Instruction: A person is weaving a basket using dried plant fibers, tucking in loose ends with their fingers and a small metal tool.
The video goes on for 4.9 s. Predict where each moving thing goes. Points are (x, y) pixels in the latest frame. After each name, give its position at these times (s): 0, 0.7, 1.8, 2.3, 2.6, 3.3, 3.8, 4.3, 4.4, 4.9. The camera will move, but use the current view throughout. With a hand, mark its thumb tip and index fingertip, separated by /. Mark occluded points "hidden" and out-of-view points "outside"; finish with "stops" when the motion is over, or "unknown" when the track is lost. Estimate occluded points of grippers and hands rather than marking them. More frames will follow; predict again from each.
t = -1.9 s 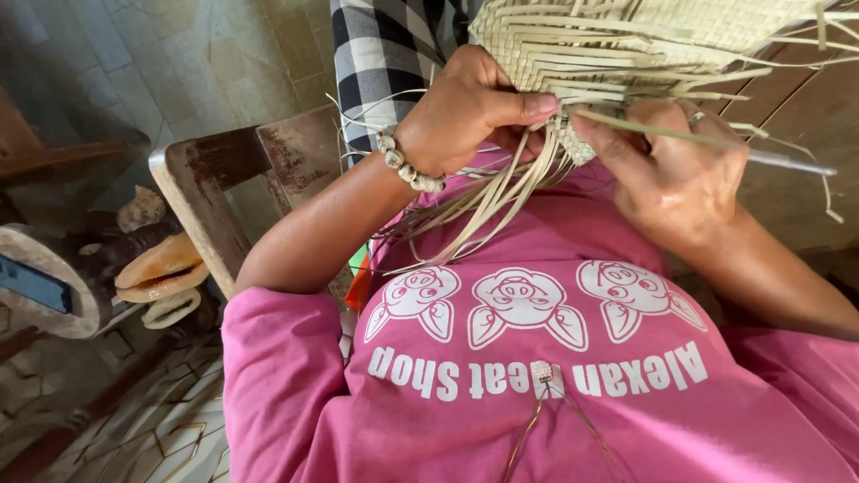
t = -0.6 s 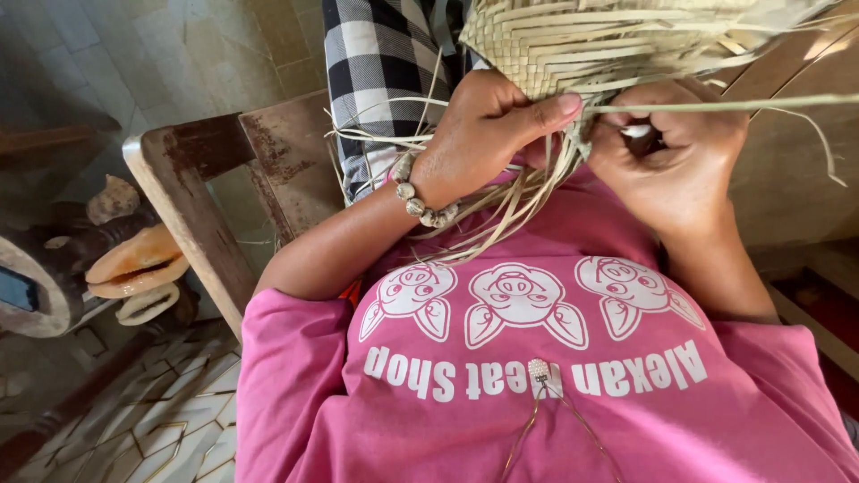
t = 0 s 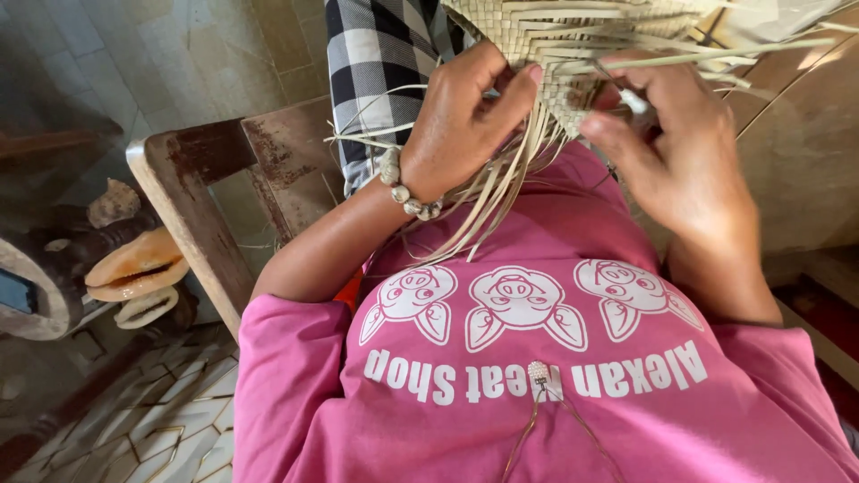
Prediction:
woven straw basket: (591, 40) (592, 42) (587, 37) (588, 33) (590, 30) (620, 31) (691, 5) outside outside (697, 1)
thin metal weaving tool: (634, 102) (776, 152) (762, 116) (735, 121) (750, 110) (662, 124) (606, 132) (580, 125) (591, 53) (589, 57)
left hand: (535, 73)/(497, 103) (541, 74)/(481, 107) (541, 76)/(477, 102) (542, 78)/(534, 87) (533, 71)/(502, 100) (534, 80)/(505, 104) (544, 60)/(579, 58) (551, 59)/outside (551, 52)/outside (461, 57)/(556, 41)
right hand: (590, 120)/(608, 64) (653, 108)/(592, 96) (608, 98)/(572, 105) (594, 88)/(567, 95) (576, 95)/(569, 106) (598, 105)/(581, 111) (612, 79)/(614, 83) (604, 67)/(587, 81) (604, 73)/(587, 83) (578, 57)/(576, 74)

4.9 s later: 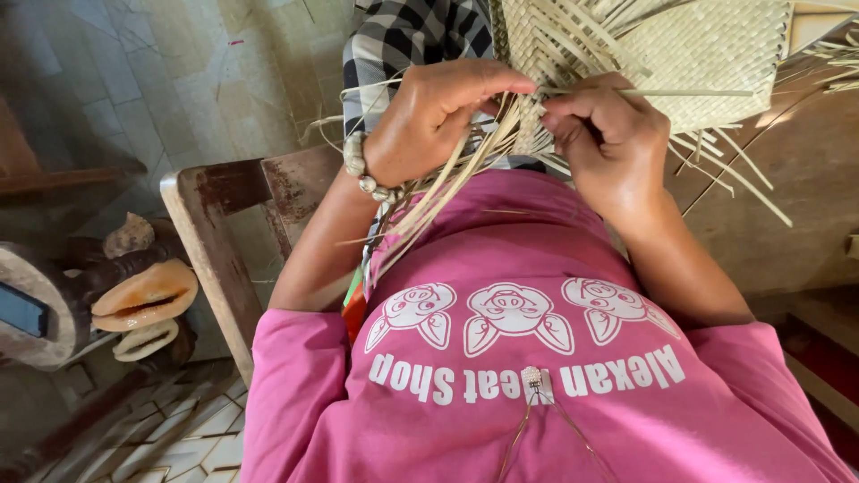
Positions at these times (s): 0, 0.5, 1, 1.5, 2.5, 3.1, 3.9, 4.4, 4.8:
woven straw basket: (631, 60) (627, 61) (634, 59) (631, 48) (606, 61) (606, 59) (610, 55) (624, 53) (611, 56)
thin metal weaving tool: (558, 101) (555, 104) (553, 106) (553, 103) (662, 187) (663, 189) (670, 188) (712, 177) (698, 176)
left hand: (458, 101)/(530, 88) (477, 120)/(486, 126) (503, 144)/(506, 148) (535, 186)/(534, 146) (485, 90)/(492, 85) (495, 90)/(499, 88) (506, 89)/(503, 71) (430, 38)/(445, 38) (539, 95)/(479, 119)
right hand: (550, 102)/(549, 115) (551, 94)/(555, 101) (566, 123)/(578, 87) (539, 159)/(548, 155) (564, 101)/(547, 92) (563, 103)/(551, 101) (561, 109)/(549, 103) (584, 114)/(578, 116) (573, 123)/(571, 126)

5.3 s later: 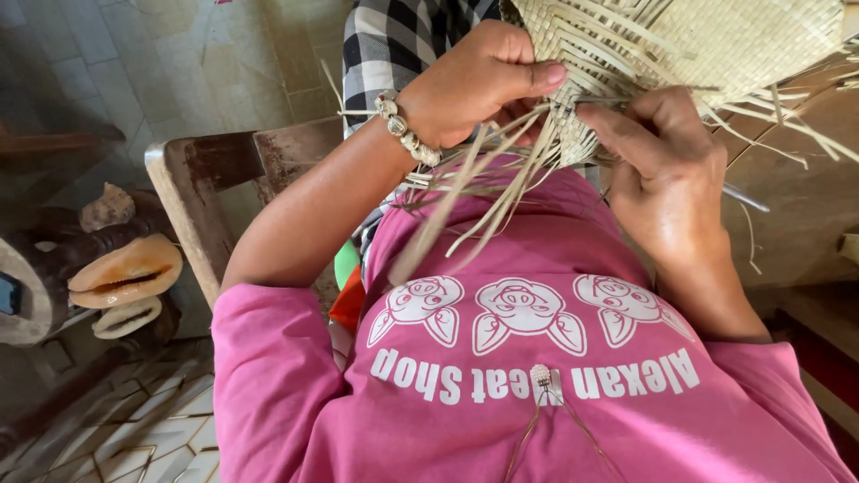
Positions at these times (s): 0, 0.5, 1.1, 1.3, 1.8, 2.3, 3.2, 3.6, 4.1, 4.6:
woven straw basket: (651, 51) (658, 58) (633, 59) (641, 53) (682, 39) (691, 25) (676, 23) (676, 16) (675, 23) (657, 33)
thin metal weaving tool: (733, 193) (751, 202) (830, 233) (821, 235) (709, 143) (744, 128) (816, 97) (708, 115) (803, 135) (669, 109)
left hand: (570, 76)/(499, 84) (587, 96)/(534, 130) (563, 81)/(551, 112) (564, 71)/(540, 101) (524, 94)/(552, 44) (593, 96)/(593, 62) (600, 70)/(618, 53) (608, 63)/(626, 42) (584, 84)/(601, 1) (573, 72)/(594, 40)
right hand: (641, 140)/(588, 111) (659, 155)/(606, 124) (721, 154)/(672, 111) (733, 139)/(711, 97) (649, 128)/(690, 83) (596, 144)/(642, 125) (719, 66)/(734, 53) (635, 100)/(639, 110) (706, 86)/(719, 73) (645, 91)/(648, 92)

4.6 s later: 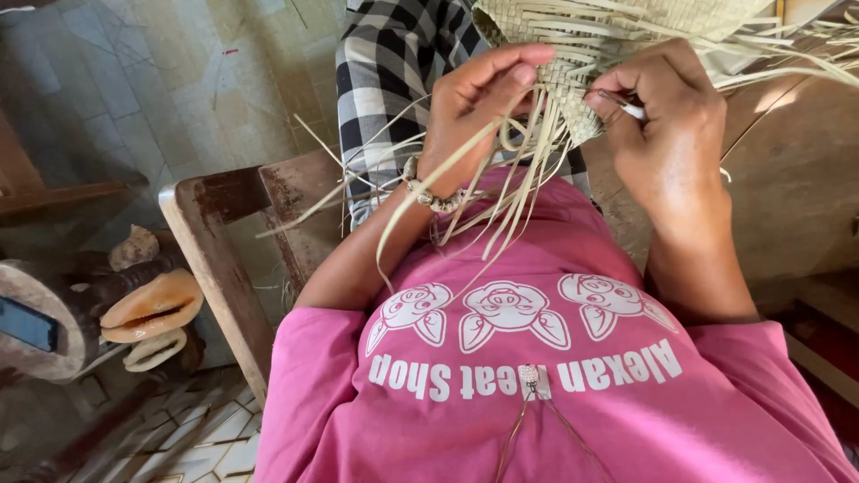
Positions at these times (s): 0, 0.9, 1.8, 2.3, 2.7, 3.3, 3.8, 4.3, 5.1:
woven straw basket: (597, 38) (589, 61) (585, 57) (593, 58) (583, 39) (565, 37) (558, 37) stops
thin metal weaving tool: (624, 105) (792, 129) hidden hidden (572, 69) (555, 67) (709, 154) (718, 152) (735, 138)
left hand: (529, 80)/(545, 49) (521, 82)/(529, 58) (503, 53)/(493, 55) (551, 95)/(541, 78) (537, 108)/(542, 41) (530, 81)/(522, 70) (540, 92)/(530, 65) (541, 85)/(533, 78) (544, 78)/(484, 96)
right hand: (601, 90)/(603, 91) (747, 120)/(750, 114) (797, 151)/(815, 119) unknown

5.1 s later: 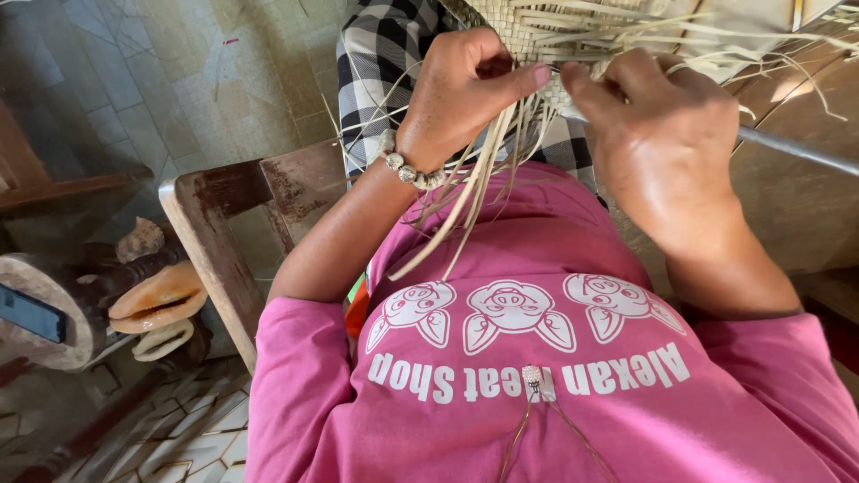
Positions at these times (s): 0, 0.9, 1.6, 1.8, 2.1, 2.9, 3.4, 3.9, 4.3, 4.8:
woven straw basket: (564, 30) (593, 26) (589, 31) (595, 31) (595, 34) (566, 29) (556, 31) stops
thin metal weaving tool: (752, 136) (709, 106) (755, 185) (743, 182) (741, 177) (698, 147) (709, 129) (721, 126) (716, 153) (712, 119)
left hand: (551, 72)/(488, 90) (527, 68)/(483, 87) (542, 70)/(525, 93) (545, 73)/(533, 95) (547, 75)/(532, 98) (533, 70)/(485, 99) (520, 59)/(502, 97) (517, 66)/(459, 103) (516, 72)/(466, 110) (520, 63)/(468, 99)
right hand: (613, 100)/(570, 68) (571, 76)/(537, 79) (638, 119)/(588, 85) (596, 110)/(575, 83) (599, 114)/(572, 87) (603, 84)/(565, 72) (579, 82)/(549, 80) (587, 87)/(539, 85) (550, 99)/(534, 83) (597, 78)/(550, 74)

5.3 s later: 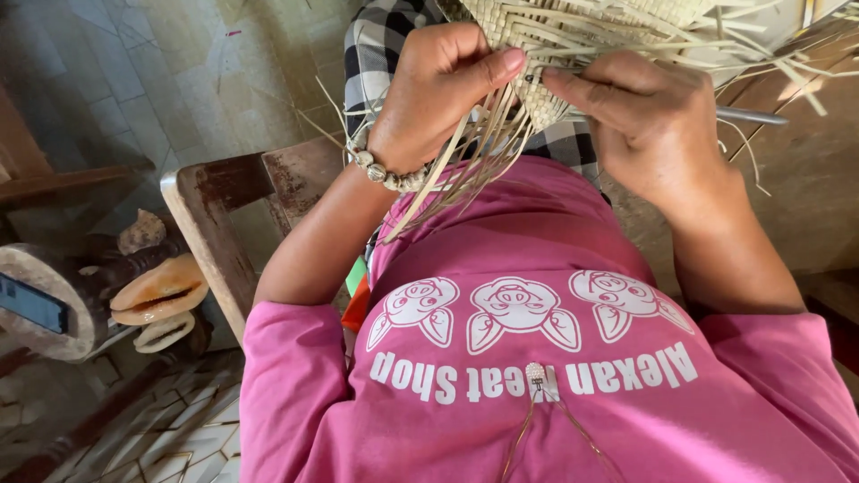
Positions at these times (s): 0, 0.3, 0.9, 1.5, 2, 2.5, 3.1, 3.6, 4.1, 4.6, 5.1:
woven straw basket: (570, 34) (563, 30) (574, 37) (554, 37) (550, 39) (560, 38) (573, 32) (588, 25) (593, 7) outside (624, 1)
thin metal weaving tool: (727, 113) (711, 126) (724, 152) (717, 110) (730, 132) (731, 110) (697, 132) (698, 136) (699, 140) (575, 62) (714, 136)
left hand: (523, 58)/(471, 87) (522, 62)/(476, 94) (524, 66)/(484, 98) (520, 66)/(493, 99) (525, 67)/(486, 103) (521, 63)/(485, 95) (521, 77)/(508, 95) (536, 79)/(521, 98) (506, 75)/(488, 52) (535, 64)/(527, 12) (541, 58)/(527, 48)
right hand: (605, 85)/(548, 82) (598, 83)/(548, 81) (572, 98)/(540, 77) (615, 89)/(552, 80) (606, 88)/(554, 83) (575, 82)/(540, 82) (584, 90)/(551, 87) (568, 82)/(566, 91) (590, 77)/(573, 80) (587, 65)/(587, 62) (612, 67)/(566, 55)

